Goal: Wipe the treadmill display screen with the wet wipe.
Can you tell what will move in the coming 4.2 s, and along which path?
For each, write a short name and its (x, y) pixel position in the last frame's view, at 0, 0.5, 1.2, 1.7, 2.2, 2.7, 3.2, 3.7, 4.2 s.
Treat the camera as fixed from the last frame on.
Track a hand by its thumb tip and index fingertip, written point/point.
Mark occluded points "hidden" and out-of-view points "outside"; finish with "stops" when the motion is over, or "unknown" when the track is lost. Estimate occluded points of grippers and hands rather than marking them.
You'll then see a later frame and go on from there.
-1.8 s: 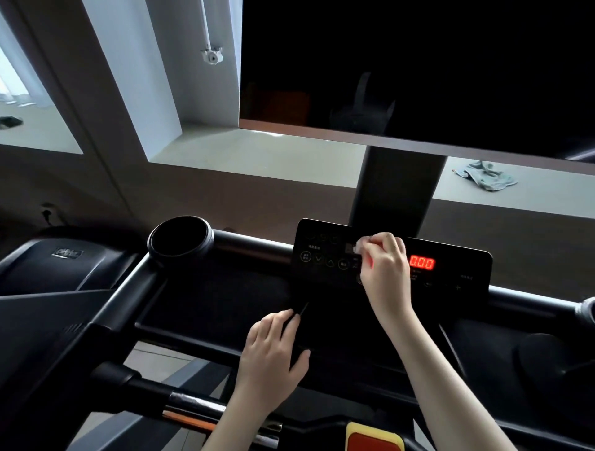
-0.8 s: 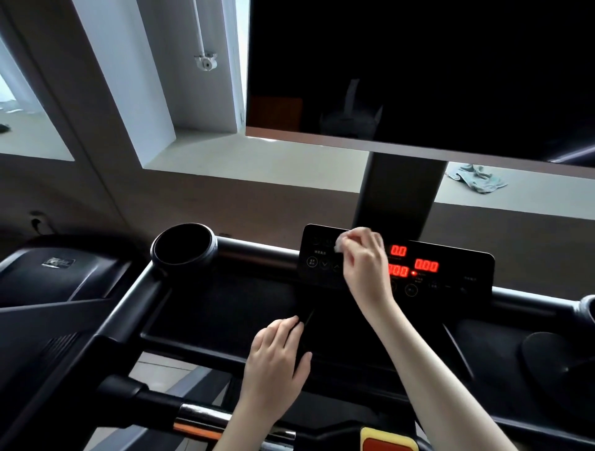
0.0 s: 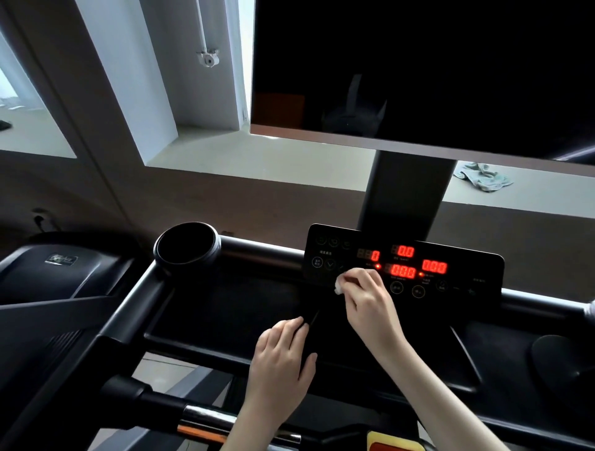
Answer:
small white wet wipe: (339, 285) (303, 274) (305, 242) (345, 233) (338, 260) (329, 242) (315, 228) (302, 276) (344, 262)
left hand: (312, 356)/(305, 332) (298, 343)/(291, 327) stops
right hand: (349, 291)/(341, 291) (315, 279)/(309, 284) (317, 246)/(310, 249) (354, 240)/(346, 241) (348, 263)/(342, 266) (336, 247)/(330, 249) (326, 234)/(317, 237) (313, 273)/(309, 283) (350, 266)/(344, 268)

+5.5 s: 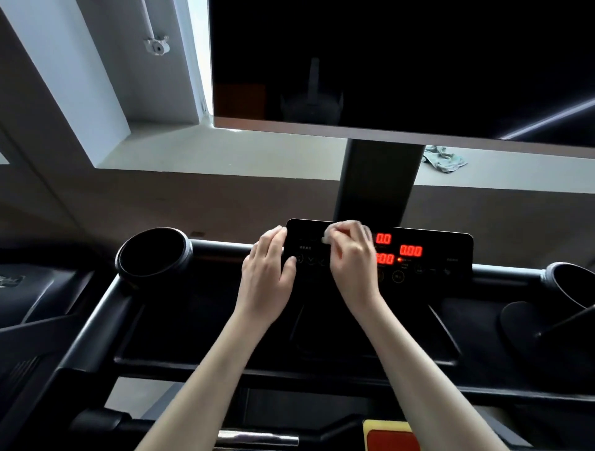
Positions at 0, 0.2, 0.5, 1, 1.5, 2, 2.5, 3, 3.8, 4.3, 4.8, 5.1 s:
small white wet wipe: (328, 234) (356, 228) (362, 233) (335, 255) (362, 263) (353, 241) (387, 226) (367, 246) (372, 270) (385, 249) (372, 233) (376, 241)
left hand: (291, 258)/(283, 228) (302, 235)/(296, 207) (301, 234)/(301, 216) (290, 234)/(298, 218) (293, 233)/(299, 218) (296, 233)/(300, 219) (295, 233)/(299, 217) (298, 234)/(301, 219) (299, 234)/(300, 218) (300, 236)/(300, 218) (301, 237)/(302, 217) (312, 237)/(310, 218)
right hand: (339, 239)/(331, 240) (365, 234)/(357, 234) (369, 238)/(363, 238) (344, 260)/(339, 261) (365, 269)/(364, 266) (362, 250)/(354, 247) (392, 235)/(383, 231) (373, 252)/(368, 251) (377, 277)/(373, 274) (390, 251)/(386, 252) (381, 241)/(373, 240) (385, 248)/(378, 247)

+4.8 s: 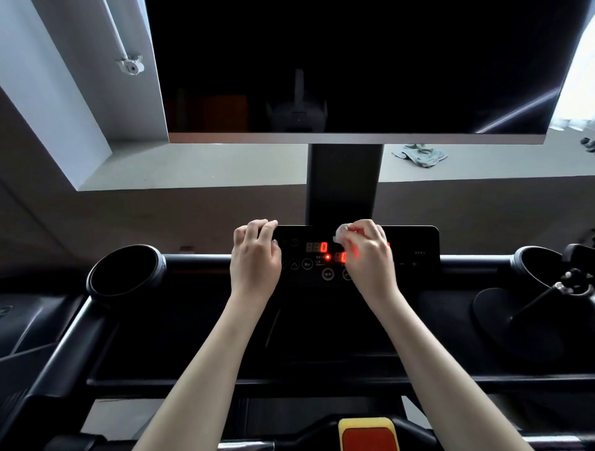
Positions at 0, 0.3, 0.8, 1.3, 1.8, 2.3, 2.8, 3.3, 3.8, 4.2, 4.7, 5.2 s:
small white wet wipe: (340, 233) (345, 241) (368, 246) (359, 273) (374, 229) (389, 233) (373, 265) (409, 264) (399, 231) (409, 238) (411, 253) (397, 273)
left hand: (271, 243)/(271, 224) (282, 242)/(280, 224) (305, 248)/(300, 225) (306, 243)/(300, 226) (310, 249)/(307, 228) (318, 244)/(311, 226) (319, 245)/(315, 226) stops
right hand: (349, 241)/(341, 240) (353, 247)/(346, 247) (374, 256)/(367, 254) (367, 275)/(363, 278) (380, 235)/(373, 236) (396, 241)/(389, 240) (382, 267)/(377, 269) (415, 272)/(412, 272) (405, 238)/(397, 238) (417, 241)/(412, 246) (416, 259)/(411, 261) (406, 281)/(401, 283)

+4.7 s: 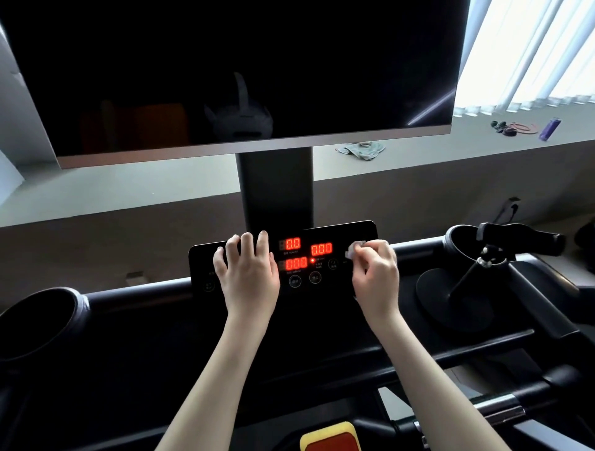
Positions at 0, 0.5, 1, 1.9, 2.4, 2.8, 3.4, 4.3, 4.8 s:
small white wet wipe: (353, 250) (343, 272) (362, 232) (368, 218) (367, 222) (373, 228) (375, 242) (375, 243) (355, 219)
left hand: (263, 259)/(256, 236) (263, 259)/(256, 235) (262, 260)/(256, 236) (302, 245)/(294, 228) stops
right hand: (359, 255)/(355, 258) (352, 278)/(348, 281) (368, 239)/(363, 240) (370, 216)/(366, 217) (368, 223)/(363, 225) (369, 228)/(365, 230) (373, 243)/(367, 241) (378, 241)/(373, 237) (356, 216)/(352, 221)

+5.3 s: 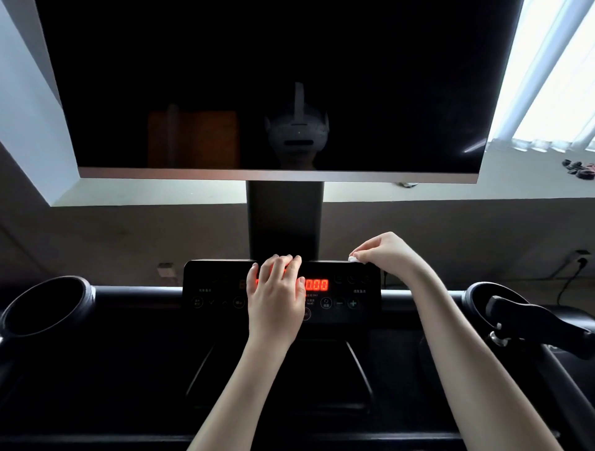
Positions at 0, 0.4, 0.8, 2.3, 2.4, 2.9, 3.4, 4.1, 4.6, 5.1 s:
small white wet wipe: (352, 259) (338, 259) (327, 258) (304, 259) (281, 259) (256, 259) (256, 259) (238, 258) (238, 258) (210, 258)
left hand: (297, 281)/(294, 259) (298, 277)/(296, 259) (295, 277)/(292, 259) (269, 277)/(271, 260) (250, 275)/(247, 260) (238, 278)/(239, 262) (238, 278)/(240, 261) (208, 277)/(212, 259) (203, 281)/(203, 262) (196, 288)/(196, 269)
right hand: (354, 255)/(348, 257) (341, 254)/(334, 257) (329, 255)/(324, 257) (304, 256)/(300, 257) (282, 256)/(279, 257) (256, 256)/(253, 260) (255, 254)/(253, 258) (242, 253)/(236, 259) (239, 252)/(232, 258) (213, 253)/(207, 260)

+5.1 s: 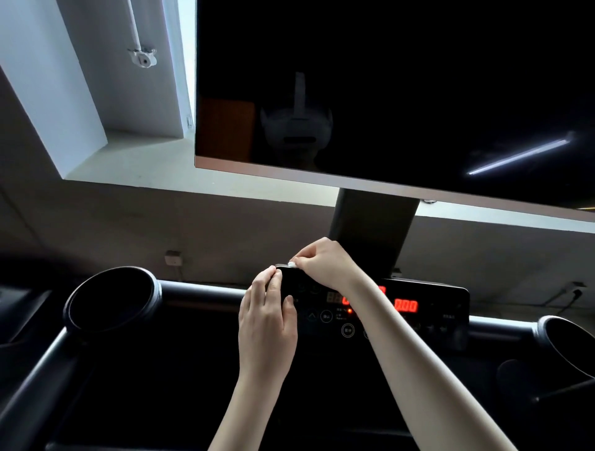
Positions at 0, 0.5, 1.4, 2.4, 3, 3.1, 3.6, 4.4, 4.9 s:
small white wet wipe: (292, 264) (299, 265) (272, 266) (267, 274) (267, 287) (266, 286) (264, 294) (264, 308) (265, 326)
left hand: (287, 297)/(277, 274) (286, 294)/(277, 273) (267, 308)/(261, 287) (237, 339)/(234, 308) (235, 343)/(229, 311) (236, 343)/(229, 311) (235, 344)/(230, 310) (228, 344)/(224, 316) (228, 346)/(225, 316)
right hand: (296, 259)/(287, 265) (300, 259)/(292, 264) (271, 262)/(267, 267) (273, 264)/(264, 279) (269, 271)/(261, 282) (268, 271)/(261, 283) (263, 278)/(254, 288) (260, 291)/(262, 295) (259, 309)/(261, 313)

